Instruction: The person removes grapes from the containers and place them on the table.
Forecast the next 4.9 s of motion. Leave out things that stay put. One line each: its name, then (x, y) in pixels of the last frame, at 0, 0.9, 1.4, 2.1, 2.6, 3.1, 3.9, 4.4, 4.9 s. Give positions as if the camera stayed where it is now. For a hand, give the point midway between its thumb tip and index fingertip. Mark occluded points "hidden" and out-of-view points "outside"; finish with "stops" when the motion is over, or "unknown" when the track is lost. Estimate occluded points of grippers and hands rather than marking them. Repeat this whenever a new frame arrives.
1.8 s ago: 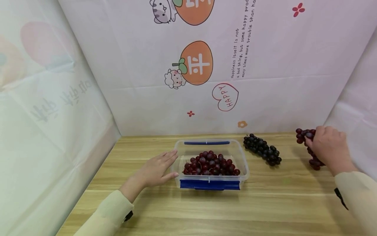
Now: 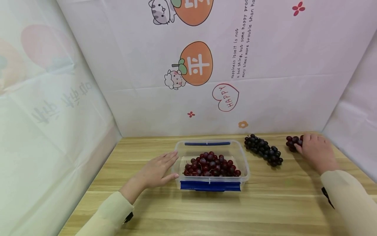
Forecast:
right hand: (306, 144) (304, 146) (304, 146) (303, 142) (298, 134) (281, 127) (247, 133) (227, 141) (212, 151)

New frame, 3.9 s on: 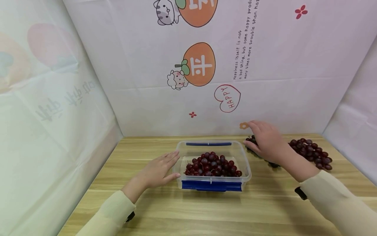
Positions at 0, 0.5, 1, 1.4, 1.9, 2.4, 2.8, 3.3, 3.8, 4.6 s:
right hand: (248, 133) (229, 142) (214, 151) (206, 157) (203, 163) (202, 167) (200, 167) (200, 170) stops

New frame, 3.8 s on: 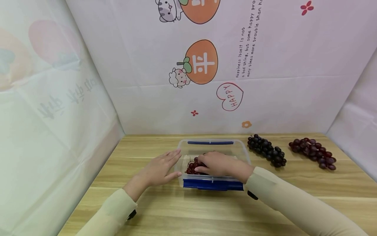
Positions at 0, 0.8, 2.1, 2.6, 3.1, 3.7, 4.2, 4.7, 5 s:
bright red grape bunch: (204, 168) (206, 168) (206, 167) (207, 167) (208, 166) (211, 165) (214, 163) (218, 160) (222, 156)
right hand: (202, 170) (203, 170) (203, 161) (205, 157) (206, 156) (210, 156) (214, 155) (216, 153) (219, 149)

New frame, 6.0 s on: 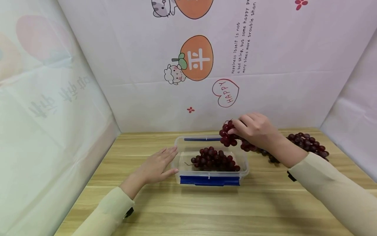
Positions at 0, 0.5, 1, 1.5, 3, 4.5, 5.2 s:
bright red grape bunch: (238, 136) (256, 137) (272, 138) (284, 143) (293, 167) (285, 182) (284, 184)
right hand: (237, 127) (257, 124) (276, 127) (290, 132) (299, 156) (285, 171) (275, 175)

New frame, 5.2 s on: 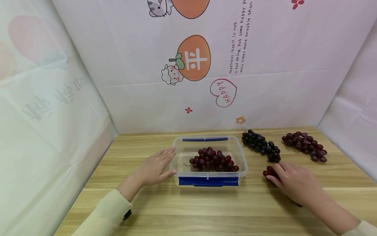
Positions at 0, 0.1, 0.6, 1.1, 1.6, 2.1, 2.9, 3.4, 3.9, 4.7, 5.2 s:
bright red grape bunch: (283, 184) (283, 184) (282, 185) (282, 186) (282, 188) (281, 191) (279, 195) stops
right hand: (274, 175) (274, 175) (271, 174) (269, 180) (264, 185) (261, 192) (260, 181) (255, 166) (240, 157) (219, 150) (210, 152)

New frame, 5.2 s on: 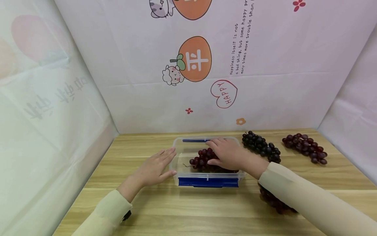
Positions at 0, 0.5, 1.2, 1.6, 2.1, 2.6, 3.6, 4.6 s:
red-purple grape bunch with stem: (213, 162) (213, 162) (212, 163) (212, 163) (212, 163) (212, 163) (214, 162) (222, 153)
right hand: (210, 152) (206, 159) (202, 159) (200, 160) (201, 159) (200, 159) (203, 157) (212, 142)

